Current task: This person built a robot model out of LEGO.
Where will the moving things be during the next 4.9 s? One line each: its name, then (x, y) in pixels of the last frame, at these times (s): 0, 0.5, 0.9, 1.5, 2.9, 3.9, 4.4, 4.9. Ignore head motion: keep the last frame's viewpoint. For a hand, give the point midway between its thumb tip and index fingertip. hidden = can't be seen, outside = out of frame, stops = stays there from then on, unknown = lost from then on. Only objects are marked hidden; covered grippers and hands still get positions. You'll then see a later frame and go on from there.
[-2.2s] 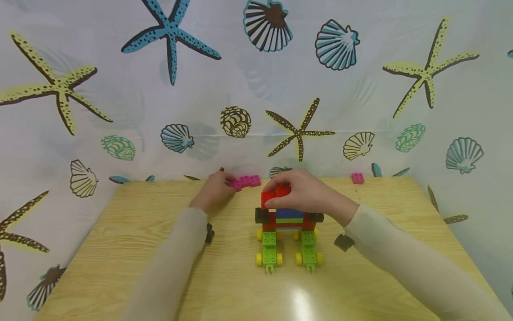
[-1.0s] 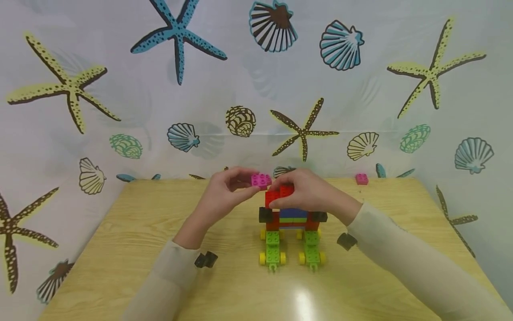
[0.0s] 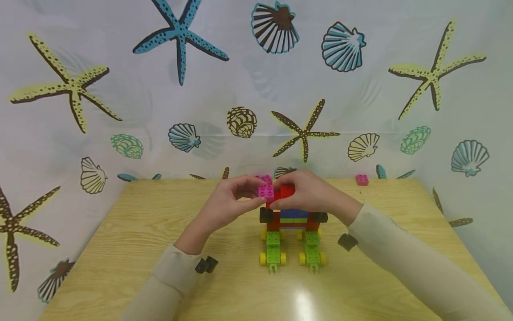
left hand: (252, 191) (251, 190) (252, 191) (252, 192) (251, 191) (235, 175) (238, 176) (242, 178)

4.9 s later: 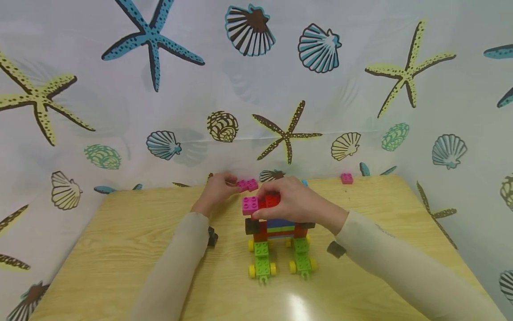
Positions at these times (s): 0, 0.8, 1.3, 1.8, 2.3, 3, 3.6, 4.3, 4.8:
pink square LEGO brick: (242, 185) (242, 185) (234, 181) (234, 184) (234, 190) (238, 200) stops
left hand: (228, 183) (228, 186) (222, 180) (221, 182) (222, 187) (227, 195) (226, 196) (227, 197) (236, 198)

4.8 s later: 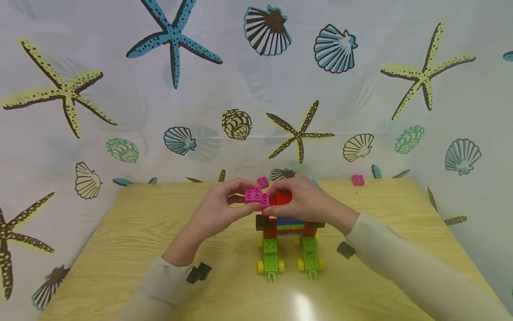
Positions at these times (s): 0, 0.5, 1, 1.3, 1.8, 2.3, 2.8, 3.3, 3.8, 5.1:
multicolored LEGO robot model with yellow wheels: (290, 233) (290, 232) (291, 233) (291, 232) (291, 231) (291, 231) (283, 232) (270, 230) (244, 229) (213, 228)
pink square LEGO brick: (253, 194) (253, 195) (253, 196) (253, 195) (256, 193) (253, 196) (246, 195) (231, 195) (199, 196) (157, 202)
left hand: (248, 194) (248, 194) (247, 195) (249, 195) (267, 192) (302, 196) (291, 199) (277, 202) (250, 200) (214, 196)
right hand: (253, 203) (253, 202) (254, 203) (267, 200) (286, 201) (294, 202) (288, 204) (280, 202) (283, 192) (249, 180)

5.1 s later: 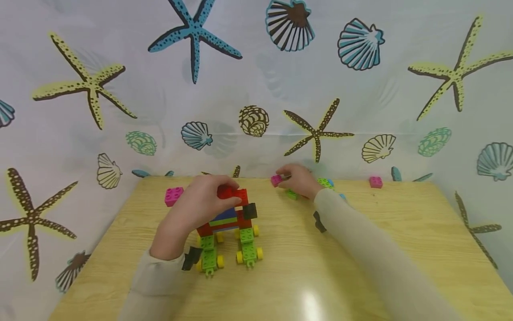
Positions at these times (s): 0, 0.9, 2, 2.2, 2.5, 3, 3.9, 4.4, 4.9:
multicolored LEGO robot model with yellow wheels: (227, 224) (227, 224) (242, 222) (248, 221) (258, 220) (269, 220) (270, 220) (270, 221) (275, 221)
pink square LEGO brick: (174, 196) (174, 196) (196, 191) (204, 189) (216, 185) (229, 182) (231, 182) (231, 183) (237, 183)
pink square LEGO brick: (277, 180) (276, 187) (287, 177) (288, 179) (293, 182) (296, 182) (299, 184) (299, 186) (306, 190)
left hand: (229, 192) (229, 192) (247, 191) (253, 190) (263, 188) (274, 187) (277, 189) (278, 190) (282, 190)
right hand: (262, 177) (261, 183) (269, 175) (271, 176) (275, 178) (278, 179) (280, 182) (281, 183) (305, 177)

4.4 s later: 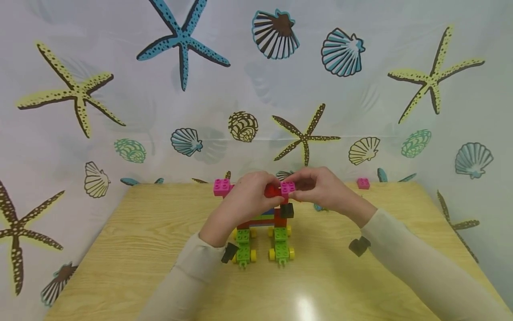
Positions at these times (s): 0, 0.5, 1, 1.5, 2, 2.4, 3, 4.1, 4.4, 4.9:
pink square LEGO brick: (363, 184) (363, 183) (363, 183) (363, 182) (359, 184) (358, 184) (347, 177) (308, 182) stops
left hand: (268, 193) (272, 193) (272, 193) (272, 193) (275, 194) (275, 194) (275, 194) (279, 188) stops
right hand: (271, 187) (295, 180) (328, 174) (340, 178) (337, 180) (335, 182) (322, 175) (287, 181) stops

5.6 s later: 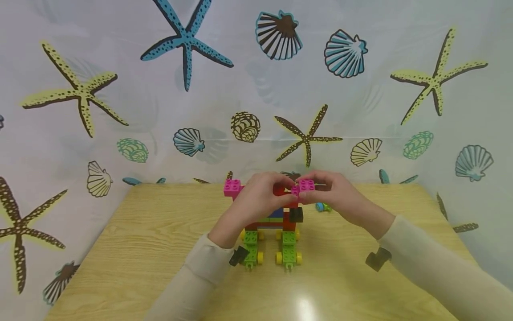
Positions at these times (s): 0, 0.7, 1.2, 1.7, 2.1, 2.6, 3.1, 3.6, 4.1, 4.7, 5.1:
multicolored LEGO robot model with yellow wheels: (269, 226) (269, 226) (270, 225) (270, 225) (267, 223) (248, 217) (237, 214) stops
pink square LEGO brick: hidden hidden (243, 195) (243, 195) (239, 194) (220, 189) (208, 187) (207, 187) (208, 187) stops
pink square LEGO brick: (232, 187) (232, 187) (234, 190) (233, 187) (229, 186) (209, 182) (196, 180) (197, 180) (196, 181) (198, 180) (201, 181)
pink square LEGO brick: (296, 192) (296, 192) (296, 195) (296, 195) (294, 194) (274, 187) (261, 182) stops
pink square LEGO brick: (306, 185) (307, 186) (307, 187) (307, 187) (304, 185) (282, 180) (269, 175) stops
small red LEGO brick: hidden hidden hidden hidden hidden (300, 195) (300, 195) (299, 197) (300, 201) (303, 195) (308, 171)
left hand: (281, 190) (280, 188) (233, 172) (226, 186) (222, 186) (206, 181) (194, 178) (194, 179) (194, 179) (195, 179) (198, 179)
right hand: (281, 187) (281, 188) (281, 188) (282, 188) (286, 186) (281, 177) (278, 181) (280, 188) (282, 194) (284, 191) (288, 170)

